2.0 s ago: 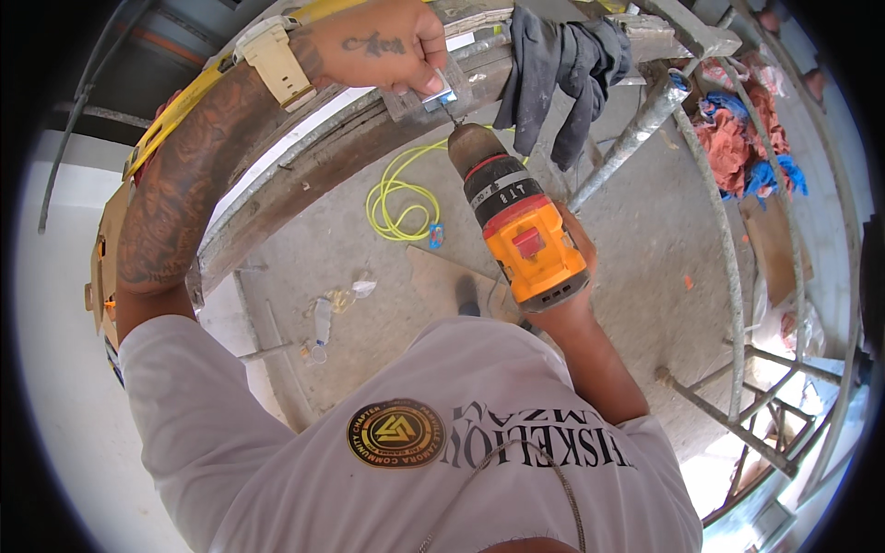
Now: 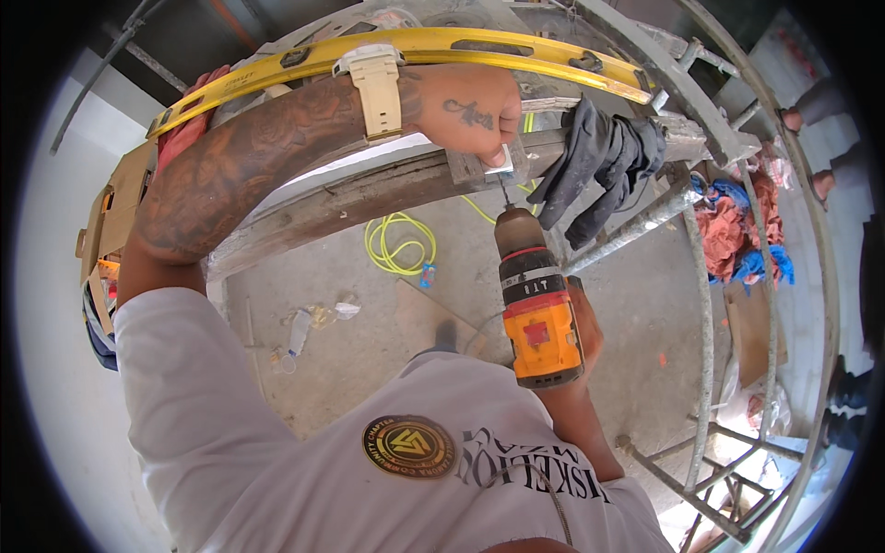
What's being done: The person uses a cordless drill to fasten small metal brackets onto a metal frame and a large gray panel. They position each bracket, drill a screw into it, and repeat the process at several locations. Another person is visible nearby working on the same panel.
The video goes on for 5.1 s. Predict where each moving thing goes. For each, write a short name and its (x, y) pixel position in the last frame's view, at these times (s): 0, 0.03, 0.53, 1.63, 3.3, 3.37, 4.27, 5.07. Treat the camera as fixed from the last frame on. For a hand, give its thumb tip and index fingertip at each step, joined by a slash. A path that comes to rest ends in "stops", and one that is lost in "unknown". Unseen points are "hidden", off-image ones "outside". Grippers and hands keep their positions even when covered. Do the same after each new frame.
orange cordless drill: (536, 307) (536, 305) (522, 304) (527, 301) (572, 353) (575, 352) (592, 351) (575, 350)
small metal bracket: (498, 162) (495, 161) (485, 155) (497, 155) (502, 145) (505, 144) hidden hidden
left hand: (496, 160)/(491, 141) (494, 160)/(489, 140) (482, 157)/(475, 141) (492, 161)/(491, 143) (507, 133)/(483, 131) (507, 126)/(483, 128) (294, 111)/(284, 112) (291, 124)/(278, 120)
right hand: (517, 321)/(537, 294) (516, 323)/(536, 296) (505, 319)/(528, 281) (511, 316)/(534, 279) (557, 364)/(580, 339) (564, 368)/(585, 345) (584, 369)/(597, 350) (570, 368)/(578, 349)

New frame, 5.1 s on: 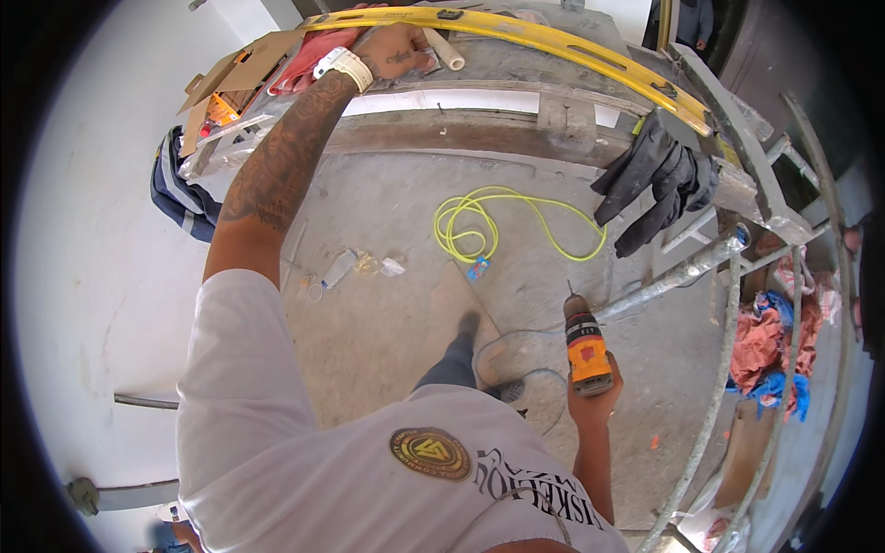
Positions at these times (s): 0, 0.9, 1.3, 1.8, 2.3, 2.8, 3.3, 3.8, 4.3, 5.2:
orange cordless drill: (586, 351) hidden hidden (326, 258) (267, 314) (223, 362) (187, 401) (167, 478) (189, 537) outside
small metal bracket: hidden (311, 352) (244, 385) (230, 409) (220, 448) (180, 456) (169, 472) (171, 498) (179, 531) outside
left hand: (431, 61)/(421, 54) (310, 352)/(316, 344) (243, 385)/(246, 379) (229, 409)/(231, 405) (217, 449)/(219, 446) (179, 458)/(181, 455) (166, 471)/(170, 470) (170, 499)/(172, 498) (178, 531)/(181, 533) outside
right hand: (575, 367)/(589, 350) (502, 379)/(505, 375) (404, 323)/(405, 320) (342, 272)/(343, 272) (265, 338)/(266, 338) (224, 364)/(225, 362) (191, 401)/(191, 399) (169, 475)/(170, 477) (188, 532)/(189, 534) outside

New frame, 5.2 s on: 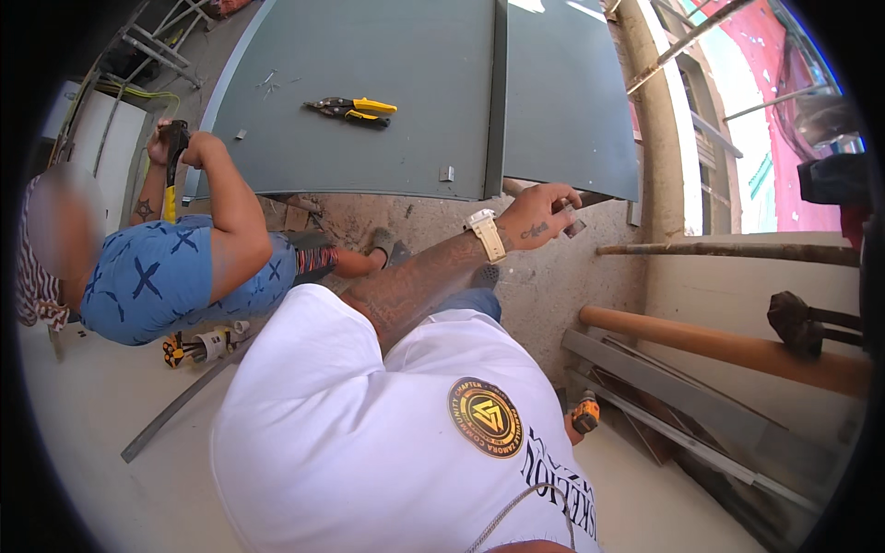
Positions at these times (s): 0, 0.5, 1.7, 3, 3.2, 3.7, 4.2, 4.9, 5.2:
orange cordless drill: (586, 413) (663, 308) (673, 202) (409, 52) (390, 70) (405, 63) (405, 56) (360, 91) (354, 101)
small metal bracket: (570, 221) (580, 112) (554, 122) (292, 226) (298, 228) (289, 217) (300, 213) (326, 186) (330, 180)
left hand: (565, 211)/(568, 203) (576, 111)/(571, 105) (552, 118)/(551, 123) (289, 224)/(292, 224) (294, 229)/(294, 231) (281, 212)/(277, 213) (297, 217)/(293, 213) (322, 188)/(325, 191) (327, 183)/(330, 185)
right hand: (570, 412)/(573, 414) (646, 317)/(652, 313) (669, 220)/(667, 214) (415, 84)/(402, 69) (397, 97)/(381, 86) (406, 92)/(396, 81) (404, 84)/(399, 80) (370, 108)/(365, 112) (366, 117)/(361, 123)

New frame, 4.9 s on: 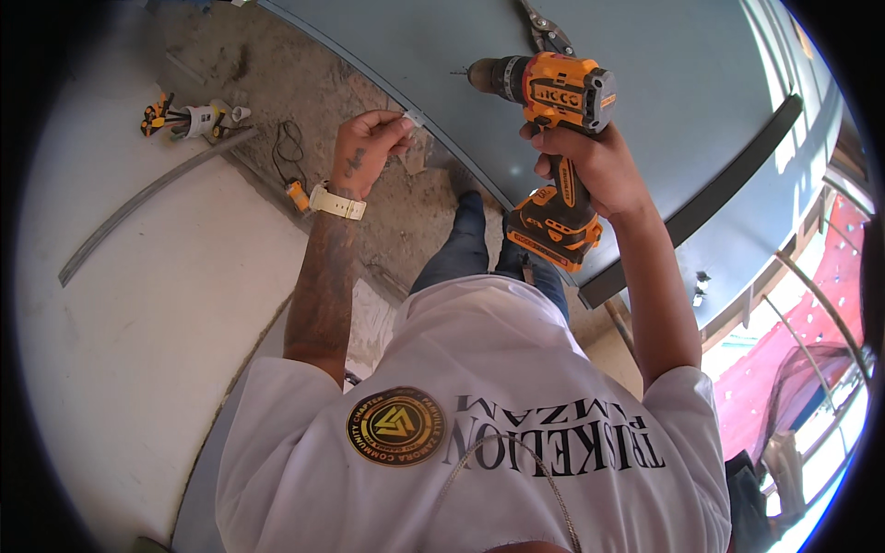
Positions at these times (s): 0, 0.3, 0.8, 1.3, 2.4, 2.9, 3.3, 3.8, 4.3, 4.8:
orange cordless drill: (556, 91) (537, 90) (505, 88) (497, 84) (488, 62) (487, 63) (482, 63) (479, 63) (476, 61) (467, 67)
right hand: (544, 139)/(534, 115) (528, 140)/(516, 120) (508, 134)/(494, 120) (501, 128)/(489, 117) (508, 110)/(489, 101) (508, 110)/(490, 102) (504, 109)/(487, 102) (502, 107)/(486, 101) (501, 107)/(489, 105) (494, 111)/(480, 108)

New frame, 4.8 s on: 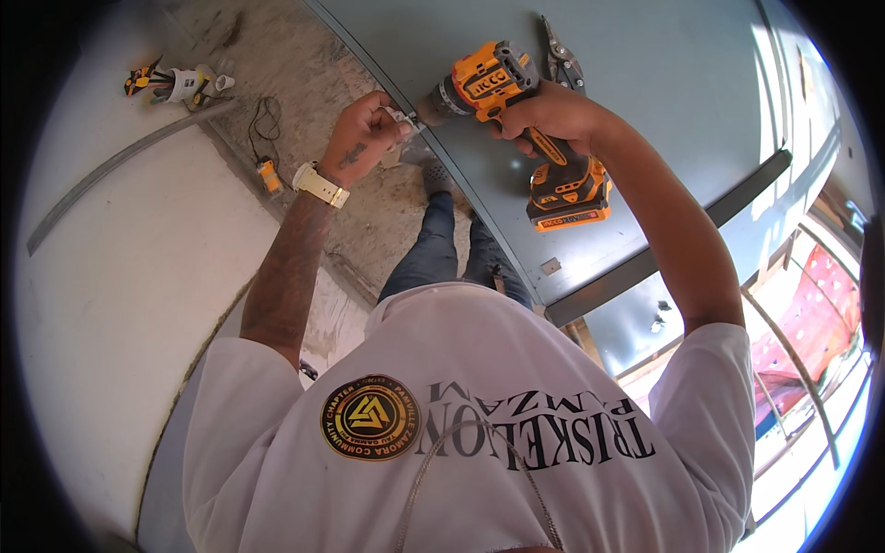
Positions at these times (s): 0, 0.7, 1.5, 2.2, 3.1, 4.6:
orange cordless drill: (487, 80) (650, 112) (620, 422) (611, 415) (618, 409) (629, 354)
small metal bracket: (407, 120) (403, 117) (422, 103) stops
small metal bracket: hidden hidden (666, 313) (650, 279) (639, 317) (512, 298)
left hand: (404, 125)/(403, 113) (402, 117)/(397, 112) (586, 175)/(587, 160) (647, 272)/(644, 268) (634, 308)/(635, 302) (510, 308)/(518, 292)
right hand: (506, 130)/(489, 123) (644, 174)/(622, 142) (596, 430)/(604, 418) (594, 423)/(601, 412) (598, 419)/(605, 407) (604, 369)/(616, 348)

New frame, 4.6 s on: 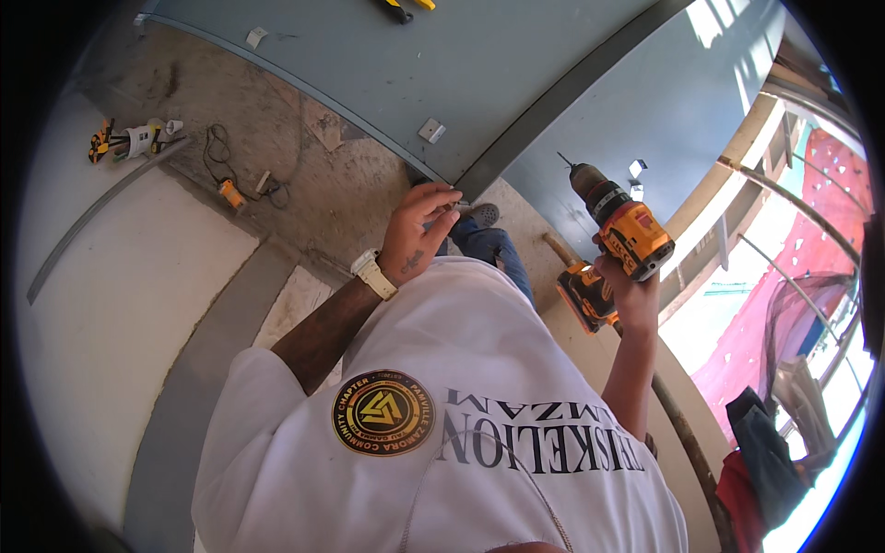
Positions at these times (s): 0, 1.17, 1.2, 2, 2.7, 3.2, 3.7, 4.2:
orange cordless drill: (629, 232) (561, 171) (561, 171) (546, 167) (543, 159) (540, 154) stops
small metal bracket: (455, 203) (448, 222) stops
left hand: (455, 215)/(458, 193) (438, 221)/(443, 217) (438, 222)/(443, 217) (444, 219)/(447, 213) (446, 217)/(450, 211) stops
right hand: (602, 262)/(610, 232) (575, 214)/(551, 188) (574, 214)/(550, 189) (565, 203)/(539, 186) (574, 196)/(545, 184) (570, 191)/(542, 183) stops

